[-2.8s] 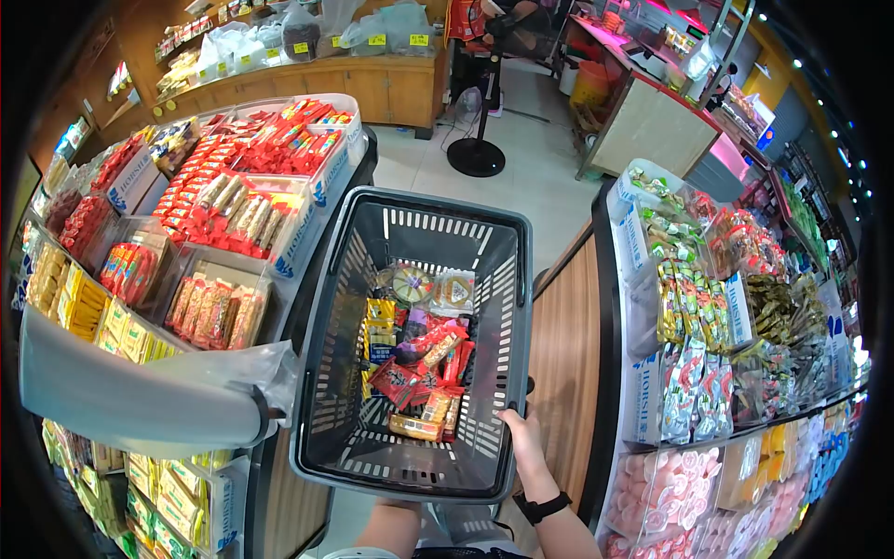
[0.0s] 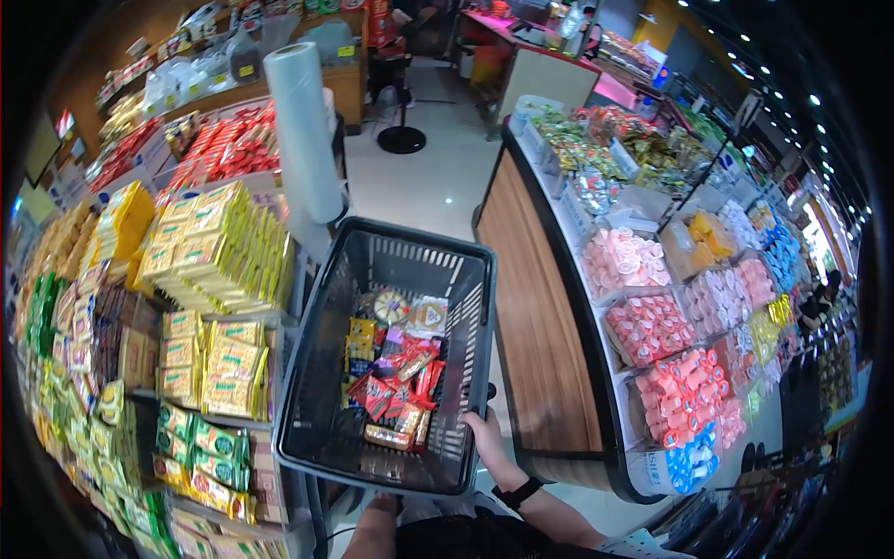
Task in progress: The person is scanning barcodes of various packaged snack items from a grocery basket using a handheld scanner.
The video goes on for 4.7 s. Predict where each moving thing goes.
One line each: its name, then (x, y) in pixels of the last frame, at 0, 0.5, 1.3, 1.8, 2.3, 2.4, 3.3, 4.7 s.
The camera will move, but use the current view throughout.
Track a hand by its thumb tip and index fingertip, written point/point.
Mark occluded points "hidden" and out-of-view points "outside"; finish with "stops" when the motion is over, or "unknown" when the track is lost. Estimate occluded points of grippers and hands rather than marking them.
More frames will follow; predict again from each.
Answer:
dark gray shopping basket cart: (391, 356) (389, 375) (372, 387) (370, 393) (371, 394) (369, 391) (372, 372) (377, 360)
pale yellow biscuit packs: (235, 358) (235, 358) (235, 358) (235, 358) (235, 358) (235, 358) (227, 366) (380, 410)
right hand: (465, 415)/(466, 406) (468, 423)/(469, 413) (461, 433)/(454, 431) (457, 438)/(451, 436) (461, 440)/(455, 439) (461, 440)/(454, 437) (461, 428)/(454, 425) (459, 420)/(457, 413)

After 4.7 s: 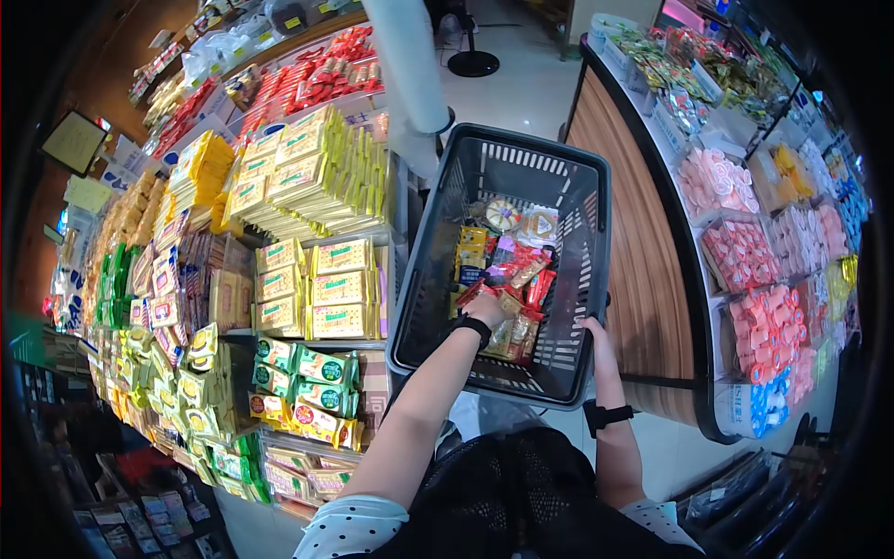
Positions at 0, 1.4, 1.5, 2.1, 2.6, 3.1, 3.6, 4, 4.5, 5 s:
dark gray shopping basket cart: (506, 263) (492, 288) (490, 288) (490, 288) (490, 282) (488, 279) (505, 270) (500, 264) (496, 270) (497, 291)
pale yellow biscuit packs: (497, 319) (485, 338) stops
mint green snack packs: (326, 368) (321, 376) (314, 376) (267, 355) (265, 342) (272, 346) (464, 293) (525, 319) (524, 336) (524, 352)
left hand: (515, 320)/(486, 304) (332, 386)/(310, 382) (318, 393)/(302, 385) (261, 360)/(246, 357) (279, 347)/(254, 349) (253, 354)/(246, 342) (446, 301)/(447, 276) (529, 324)/(516, 299) (548, 341)/(536, 323) (340, 416)/(309, 409)
right hand: (585, 321)/(581, 316) (576, 337)/(568, 338) (575, 337)/(567, 337) (577, 336)/(566, 332) (575, 332)/(566, 330) (574, 328)/(564, 326) (578, 322)/(567, 318) (581, 317)/(576, 311) (578, 321)/(570, 318) (578, 335)/(570, 335)

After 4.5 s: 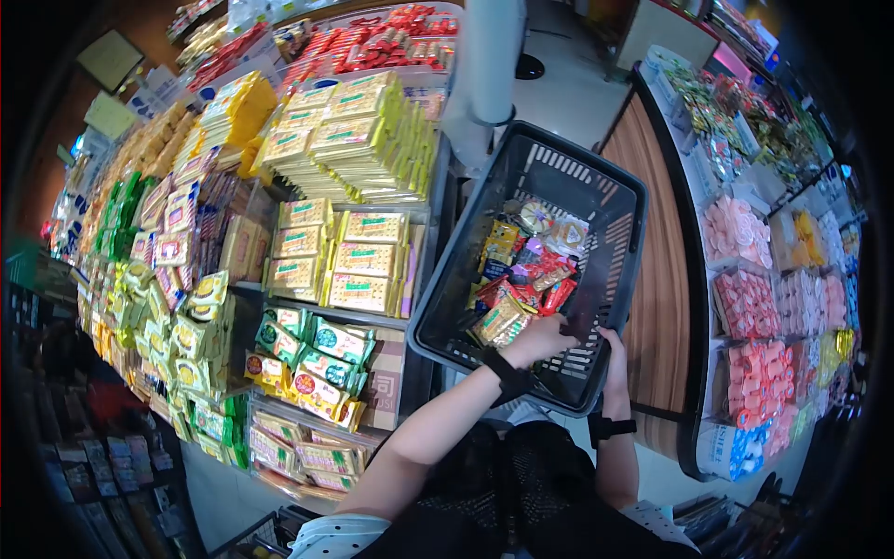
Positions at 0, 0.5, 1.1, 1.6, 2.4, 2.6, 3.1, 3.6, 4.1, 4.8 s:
dark gray shopping basket cart: (534, 266) (530, 287) (532, 297) (527, 297) (534, 279) (536, 278) (533, 278) (528, 295) (527, 301) (526, 305)
yellow snack packs with red logo: (302, 404) (302, 404) (282, 414) (254, 383) (389, 346) (526, 322) (512, 316) (512, 331) stops
left hand: (576, 343)/(563, 325) (359, 386)/(325, 375) (297, 430)/(259, 421) (249, 386)/(224, 395) (395, 372)/(353, 330) (531, 356)/(518, 316) (526, 347)/(512, 308) (433, 400)/(412, 381) (327, 461)/(292, 461) (308, 468)/(279, 468)
right hand: (604, 330)/(595, 326) (601, 343)/(591, 342) (601, 353)/(589, 352) (600, 352)/(584, 353) (601, 337)/(593, 335) (604, 338)/(597, 333) (602, 337)/(596, 334) (596, 351)/(582, 351) stops

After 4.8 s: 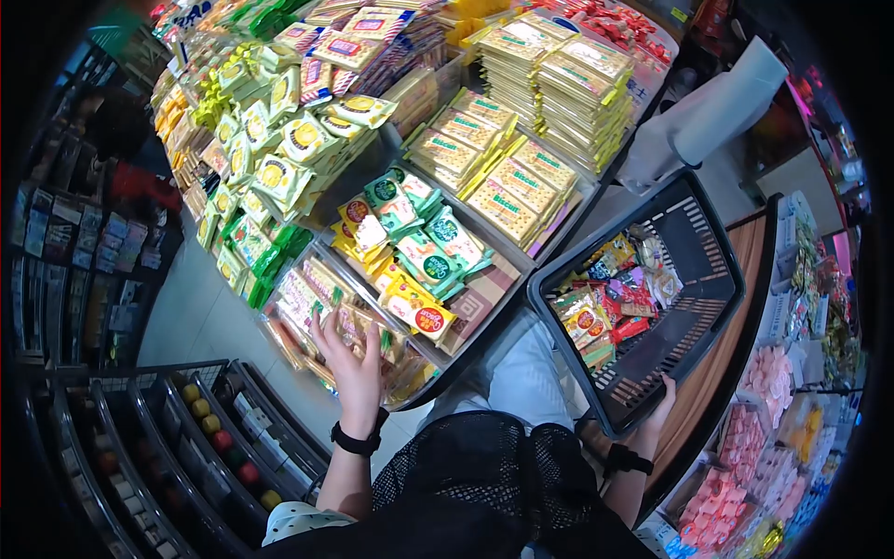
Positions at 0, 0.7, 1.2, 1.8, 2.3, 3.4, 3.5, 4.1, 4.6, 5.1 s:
dark gray shopping basket cart: (637, 302) (641, 303) (640, 305) (645, 308) (643, 291) (647, 279) (644, 280) (642, 295) (638, 300) (635, 307)
cream cracker packs with green print: (303, 299) (303, 299) (300, 302) (312, 297) (306, 283) (582, 291) (584, 285) (569, 317) (553, 346) (553, 346)
left hand: (374, 328)/(335, 311) (393, 351)/(339, 309) (323, 321)/(264, 293) (332, 301)/(279, 297) (311, 277)/(302, 272) (598, 306)/(592, 271) (602, 301)/(595, 278) (608, 307)/(611, 287) (529, 314)/(516, 295) (544, 358)/(533, 321)
right hand: (667, 375)/(655, 368) (667, 379)/(654, 371) (665, 378)/(653, 371) (666, 378)/(652, 371) (668, 368)/(660, 363) (675, 356)/(669, 352) (672, 361)/(664, 358) (666, 374)/(658, 371) (673, 378)/(660, 375) (674, 389)/(663, 384)

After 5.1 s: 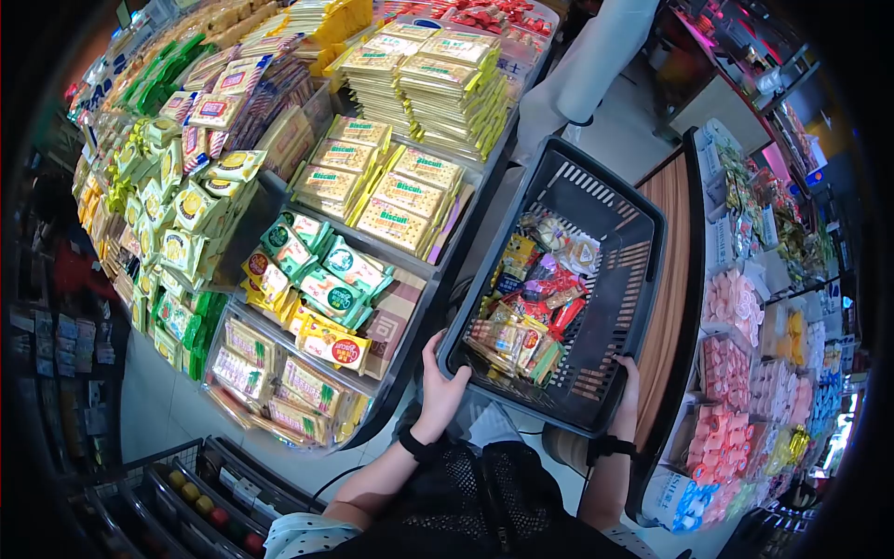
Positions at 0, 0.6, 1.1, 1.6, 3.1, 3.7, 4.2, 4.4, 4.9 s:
dark gray shopping basket cart: (556, 286) (548, 294) (550, 298) (558, 302) (556, 306) (558, 290) (564, 291) (571, 288) (586, 289)
pink and blue striped cracker packs: (240, 77) (240, 77) (240, 77) (240, 77) (225, 85) (238, 67) (246, 48) (251, 50) (259, 46)
left hand: (468, 368)/(445, 333) (448, 377)/(420, 344) (416, 400)/(412, 397) (456, 440)/(449, 432) (239, 78)/(182, 78) (255, 41)/(194, 66) (249, 44)/(203, 34) (253, 41)/(229, 25) (265, 42)/(245, 30)
right hand: (624, 357)/(611, 354) (616, 366)/(603, 366) (613, 369)/(602, 371) (619, 368)/(608, 367) (621, 379)/(609, 372) (620, 371)/(613, 362) (628, 378)/(626, 365) (631, 373)/(628, 362) (634, 368)/(634, 359)

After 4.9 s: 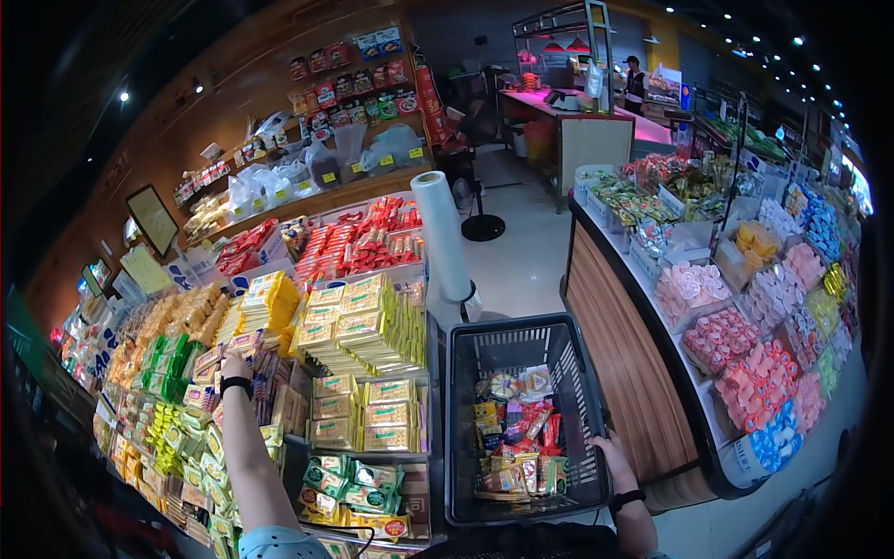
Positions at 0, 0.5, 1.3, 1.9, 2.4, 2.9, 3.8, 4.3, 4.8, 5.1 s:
dark gray shopping basket cart: (524, 419) (527, 418) (511, 428) (512, 429) (525, 421) (538, 412) (532, 452) (524, 452) stops
pink and blue striped cracker packs: (237, 356) (233, 362) (219, 379) (225, 369) (420, 379) (494, 429) hidden hidden hidden hidden
left hand: (245, 363)/(226, 355) (238, 366)/(220, 363) (218, 371)/(203, 389) (230, 372)/(208, 369) (427, 402)/(426, 368) (517, 448)/(487, 426) outside (240, 518)/(225, 532) (243, 516)/(241, 535) (256, 508)/(226, 531)
right hand: (592, 440)/(592, 433) (592, 433)/(592, 428) (587, 445)/(585, 442) (586, 446)/(584, 440) (593, 433)/(592, 429) (600, 430)/(599, 426) (598, 461)/(587, 465) (592, 458)/(581, 461) (581, 455)/(573, 457) (580, 454)/(571, 457)

